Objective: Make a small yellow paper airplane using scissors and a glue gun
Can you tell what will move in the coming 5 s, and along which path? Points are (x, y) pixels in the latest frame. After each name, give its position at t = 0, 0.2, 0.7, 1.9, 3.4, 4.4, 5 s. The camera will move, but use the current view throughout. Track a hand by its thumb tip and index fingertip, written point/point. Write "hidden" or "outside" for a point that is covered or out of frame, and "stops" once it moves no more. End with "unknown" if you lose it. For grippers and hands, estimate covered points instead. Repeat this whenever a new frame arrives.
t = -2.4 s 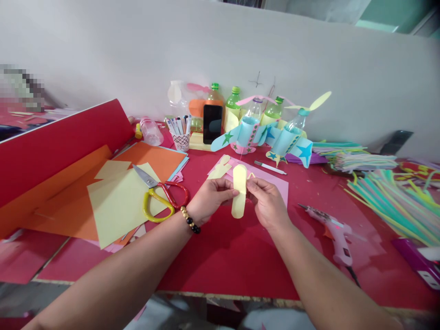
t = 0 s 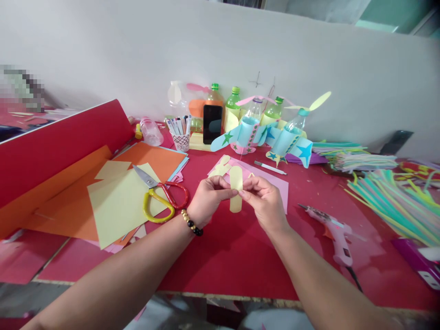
long rounded yellow paper strip: (236, 190) (236, 192) (230, 184) (240, 188) (239, 190) (233, 201) (232, 208)
left hand: (241, 192)/(229, 191) (239, 191)/(228, 189) (232, 180)/(226, 184) (238, 190)/(235, 186) (239, 191)/(235, 186) (230, 196)/(228, 200) (213, 189)/(222, 187)
right hand: (241, 191)/(243, 188) (242, 190)/(244, 185) (240, 192)/(239, 181) (242, 187)/(241, 188) (242, 187)/(241, 190) (246, 184)/(244, 188) (239, 206)/(233, 205)

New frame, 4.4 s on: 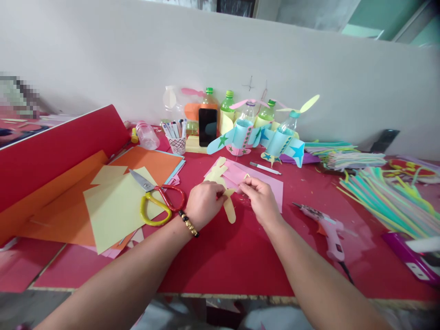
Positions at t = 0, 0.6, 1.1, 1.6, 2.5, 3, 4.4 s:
long rounded yellow paper strip: (228, 202) (228, 208) (232, 214) (235, 217) (235, 214) (232, 213) (234, 190)
left hand: (226, 197)/(224, 201) (210, 191)/(218, 189) (221, 204)/(222, 200) (229, 211)/(225, 197) (229, 210)/(224, 195) (229, 208)/(224, 194) (230, 188)/(228, 187)
right hand: (241, 185)/(239, 189) (235, 206)/(229, 206) (235, 209)/(230, 211) (231, 212)/(231, 215) (228, 212)/(232, 213) (232, 209)/(233, 212) (239, 193)/(238, 197)

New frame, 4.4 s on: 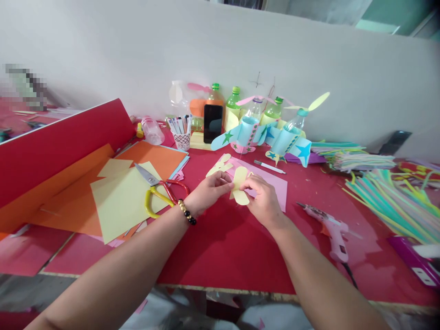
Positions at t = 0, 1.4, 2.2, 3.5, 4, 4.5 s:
long rounded yellow paper strip: (239, 187) (239, 196) (241, 189) (241, 194) stops

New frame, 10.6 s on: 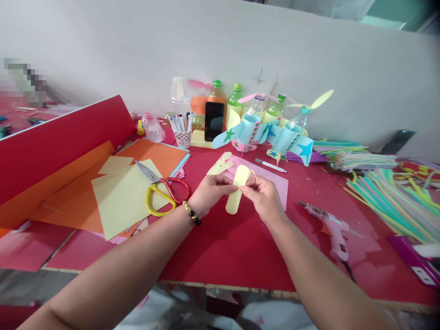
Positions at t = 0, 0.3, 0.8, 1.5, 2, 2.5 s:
long rounded yellow paper strip: (237, 190) (237, 190) (236, 189) (235, 191) (234, 198) (240, 215)
left hand: (241, 187)/(235, 189) (240, 187)/(235, 189) (240, 187)/(234, 190) (239, 184)/(232, 191) (240, 192)/(228, 198) (235, 195)/(226, 204)
right hand: (241, 186)/(246, 190) (241, 186)/(245, 190) (238, 187)/(237, 192) (237, 187)/(239, 194) (246, 180)/(245, 184) (239, 190)/(239, 181)

